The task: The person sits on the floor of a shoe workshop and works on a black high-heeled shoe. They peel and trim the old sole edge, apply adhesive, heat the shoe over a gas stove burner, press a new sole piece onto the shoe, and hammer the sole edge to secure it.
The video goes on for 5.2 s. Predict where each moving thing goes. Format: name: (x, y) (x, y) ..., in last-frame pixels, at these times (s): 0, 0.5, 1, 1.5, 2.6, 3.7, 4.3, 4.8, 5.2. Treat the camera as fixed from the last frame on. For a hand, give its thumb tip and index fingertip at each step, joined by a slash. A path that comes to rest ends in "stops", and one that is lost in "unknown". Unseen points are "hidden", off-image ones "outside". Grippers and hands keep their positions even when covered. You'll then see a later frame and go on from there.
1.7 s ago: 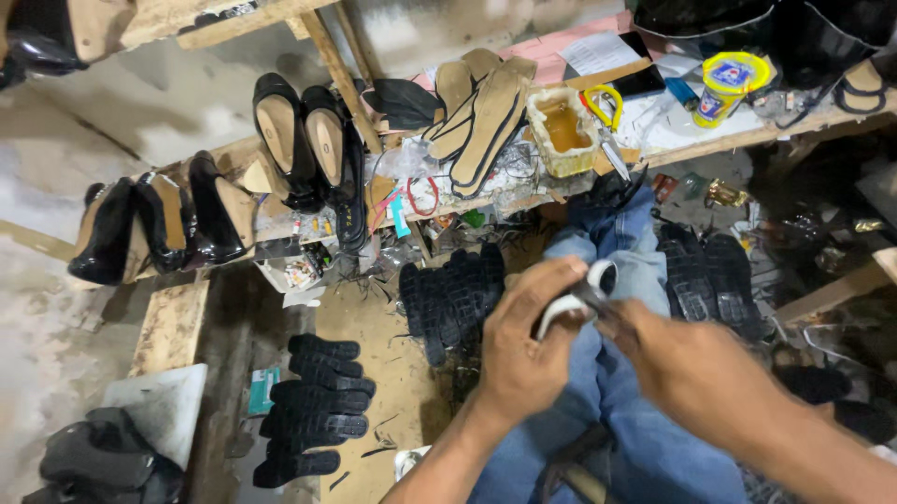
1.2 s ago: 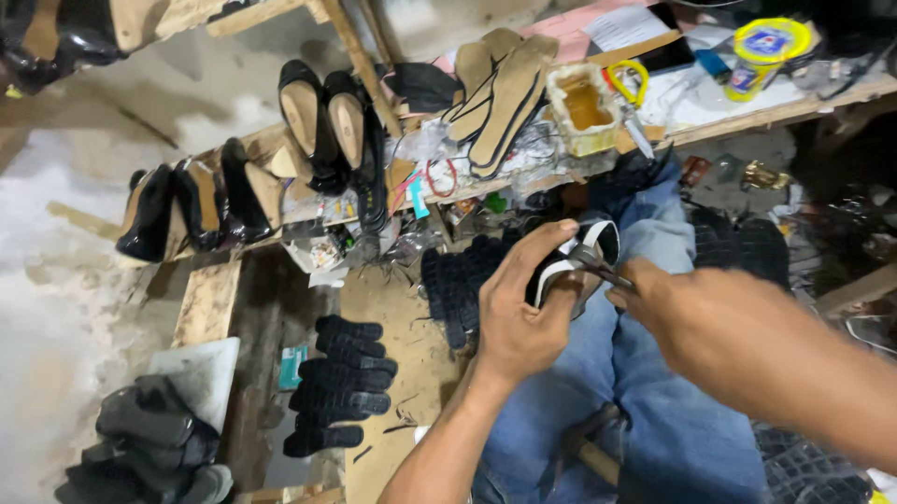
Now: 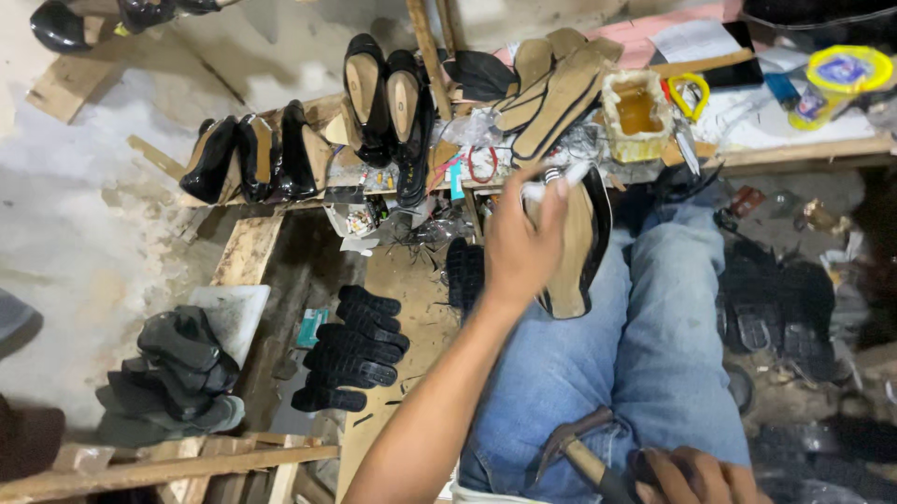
black glossy shoe on a wooden last: (570, 241) (584, 242) (597, 256) (602, 263) (572, 308) (576, 325) (600, 395) (598, 402) (603, 295)
dark metal pincers: (642, 470) (658, 475) (685, 483) stops
hammer with black-wrapped wooden handle: (589, 465) (623, 433) (702, 277) (671, 305) (587, 460) stops
left hand: (559, 191)/(541, 170) (570, 183)/(572, 164) (592, 230)/(590, 179) (596, 254)/(585, 197) (490, 260)/(506, 237) (523, 280)/(550, 274) (554, 344)/(579, 344) (554, 357)/(562, 363) (618, 349)/(651, 336)
right hand: (640, 448)/(644, 424) (616, 435)/(619, 418) (680, 292)/(665, 308) (642, 331)/(653, 293) (656, 387)/(666, 339) (623, 478)/(632, 385) (672, 383)/(632, 369) (684, 363)/(649, 349) (639, 284)/(649, 291)

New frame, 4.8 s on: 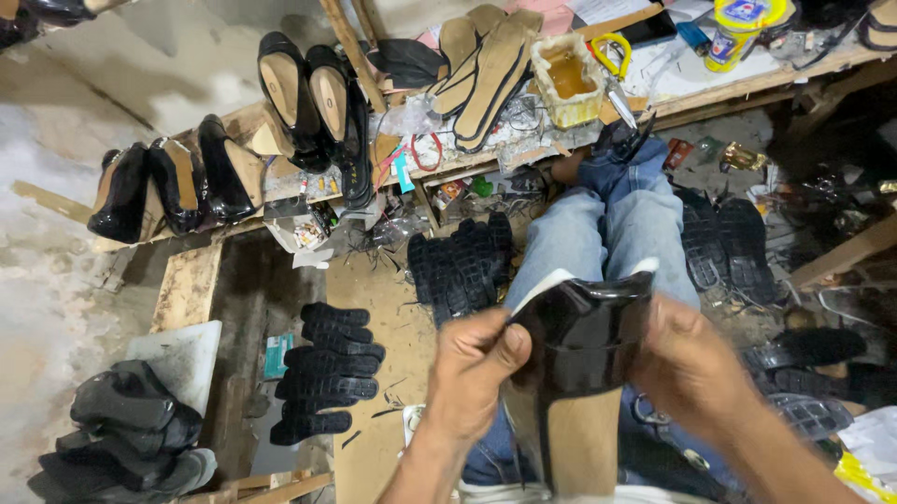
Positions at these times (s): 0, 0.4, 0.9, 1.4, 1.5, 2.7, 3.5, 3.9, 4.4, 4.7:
black glossy shoe on a wooden last: (577, 371) (562, 264) (559, 306) (539, 278) (546, 275) (556, 281) (544, 296) (557, 237) (548, 298) (570, 230)
dark metal pincers: (670, 437) (670, 437) (670, 437) (668, 438) (676, 411) (570, 252) (609, 250) (593, 255) (543, 334) (568, 282)
left hand: (527, 334)/(536, 339) (586, 315)/(616, 295) (573, 304)/(568, 241) (530, 268)/(514, 229) (534, 273)/(517, 230) (539, 270)/(539, 222) (547, 265)/(538, 229) (534, 239)/(513, 192) (496, 367)/(485, 315) (525, 292)/(508, 254)
right hand: (651, 316)/(615, 309) (594, 247)/(604, 253) (604, 292)/(574, 270) (686, 431)/(709, 422) (679, 410)/(701, 408) (592, 284)/(594, 271) (594, 274)/(597, 266) (579, 277)/(583, 277) (559, 357)/(571, 352) (580, 308)/(594, 305)

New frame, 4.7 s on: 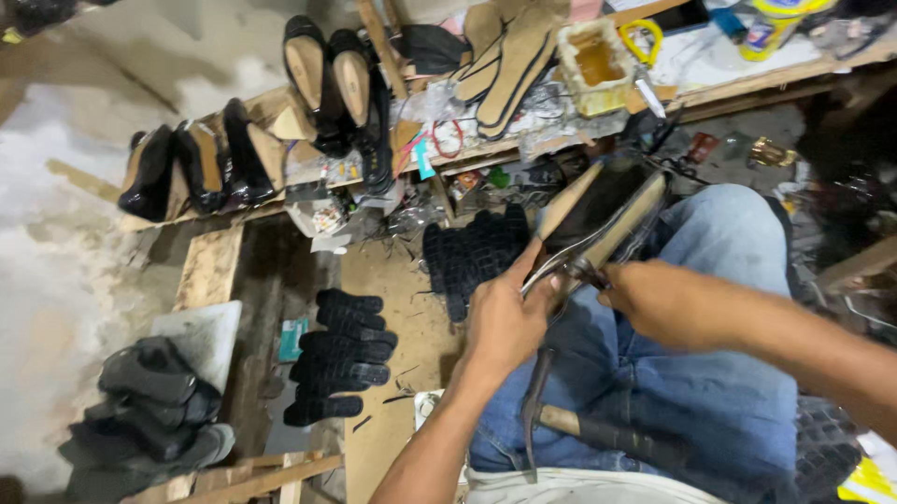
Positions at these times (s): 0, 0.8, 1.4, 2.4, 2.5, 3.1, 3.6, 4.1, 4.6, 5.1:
black glossy shoe on a wooden last: (596, 224) (581, 226) (580, 226) (634, 286) (632, 284) (641, 258) (673, 282) (591, 235) (647, 266) (664, 273)
dark metal pincers: (594, 276) (566, 271) (584, 259) (711, 409) (711, 409) (711, 409) hidden hidden hidden hidden
left hand: (547, 286)/(530, 246) (546, 279)/(530, 230) (542, 267)/(518, 230) (558, 325)/(570, 273) (555, 324)/(568, 272) (541, 295)/(548, 244) (603, 300)/(616, 258) (580, 250)/(585, 218) (594, 251)/(642, 239) (593, 212)/(631, 220)
right hand: (603, 304)/(617, 301) (592, 295)/(592, 271) (596, 287)/(605, 275) (685, 337)/(675, 256) (698, 329)/(684, 256) (693, 320)/(730, 227) (725, 364)/(750, 327) (634, 360)/(670, 286) (657, 369)/(708, 321) (664, 372)/(742, 281)

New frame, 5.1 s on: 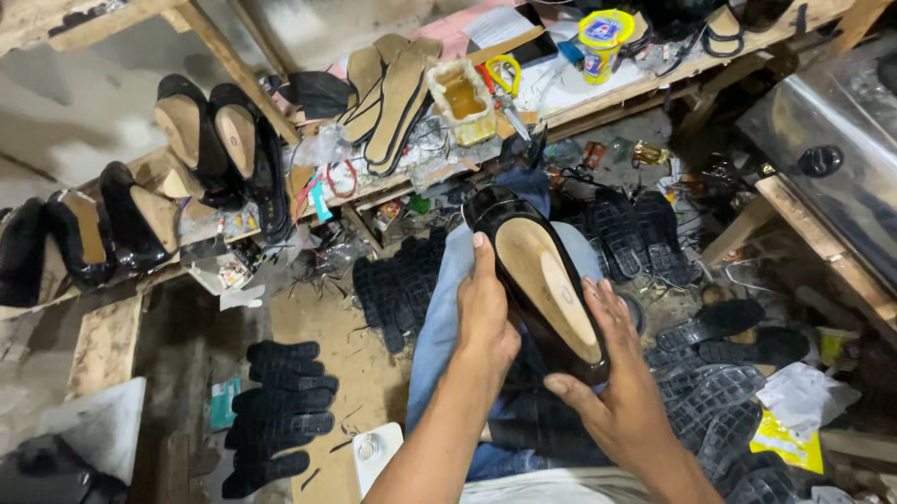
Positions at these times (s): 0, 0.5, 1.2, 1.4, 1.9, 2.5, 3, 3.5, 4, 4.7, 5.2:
black glossy shoe on a wooden last: (540, 287) (527, 283) outside outside outside outside outside (830, 194) (547, 256) (552, 269) (599, 284)
dark metal pincers: hidden hidden hidden hidden hidden hidden hidden hidden hidden (610, 357) (647, 202)
left hand: (476, 238)/(514, 240) (468, 261)/(511, 253) (515, 267)/(528, 272) (518, 282)/(529, 283) (524, 290)/(528, 293) (521, 295)/(527, 297) (521, 293)/(526, 294) (553, 286)/(557, 278) (537, 200)/(520, 169) (527, 207)/(531, 186) (596, 238)/(597, 209)
right hand: (547, 380)/(594, 287) (558, 361)/(572, 287) outside outside outside outside outside outside (575, 359)/(572, 341) (593, 377)/(590, 344) (621, 227)/(640, 202)

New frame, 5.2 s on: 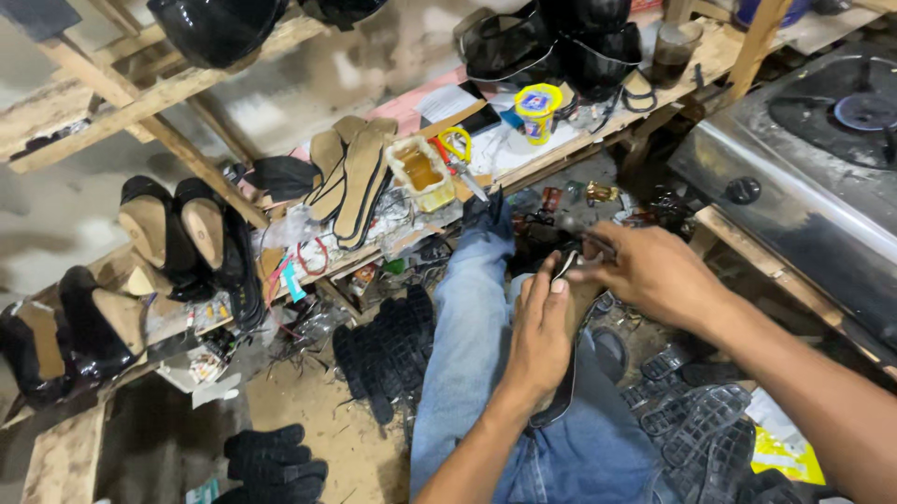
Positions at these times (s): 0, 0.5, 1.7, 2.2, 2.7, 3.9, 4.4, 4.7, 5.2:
black glossy shoe on a wooden last: (568, 329) (559, 338) (545, 337) (546, 339) (538, 337) (548, 339) (534, 338) (544, 344) (536, 344)
dark metal pincers: (594, 249) (556, 263) (564, 302) (558, 291) (555, 296) (571, 273) (546, 298) (565, 283) (547, 300)
left hand: (556, 286)/(553, 258) (558, 290)/(558, 269) (533, 294)/(545, 281) (531, 298)/(537, 278) (524, 294)/(535, 285) (538, 295)/(533, 278) (516, 285)/(535, 288) (531, 286)/(531, 276) (518, 286)/(539, 287)
right hand: (577, 273)/(590, 248) (573, 277)/(586, 251) (594, 309)/(585, 294) (575, 312)/(595, 308) (589, 298)/(577, 284) (606, 299)/(610, 299) (569, 321)/(570, 307) (599, 309)/(584, 283) (574, 322)/(577, 317)

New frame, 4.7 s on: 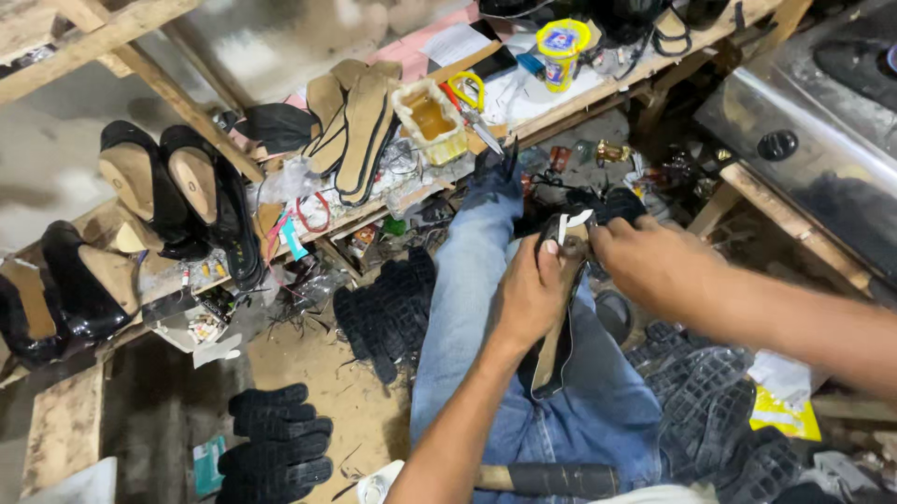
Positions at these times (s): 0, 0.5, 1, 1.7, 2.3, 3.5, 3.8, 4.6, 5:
black glossy shoe on a wooden last: (561, 305) (552, 305) (573, 313) (564, 313) (564, 318) (575, 310) (537, 304) (554, 330) (559, 336)
dark metal pincers: (586, 241) (567, 258) (603, 246) (592, 246) (594, 262) (623, 318) (590, 291) (644, 333) (668, 327)
left hand: (551, 243)/(549, 234) (536, 243)/(557, 246) (577, 254)/(574, 242) (566, 247)/(569, 240) (563, 249)/(569, 255) (561, 284)/(557, 268) (525, 268)/(522, 244) (589, 335)/(555, 286) (583, 344)/(553, 291)
right hand: (621, 269)/(606, 241) (595, 282)/(598, 277) (620, 277)/(638, 280) (638, 267)/(632, 249) (640, 289)/(631, 267) (626, 343)/(638, 347) (553, 305)/(561, 300) (592, 327)/(605, 311) (601, 326)/(620, 319)

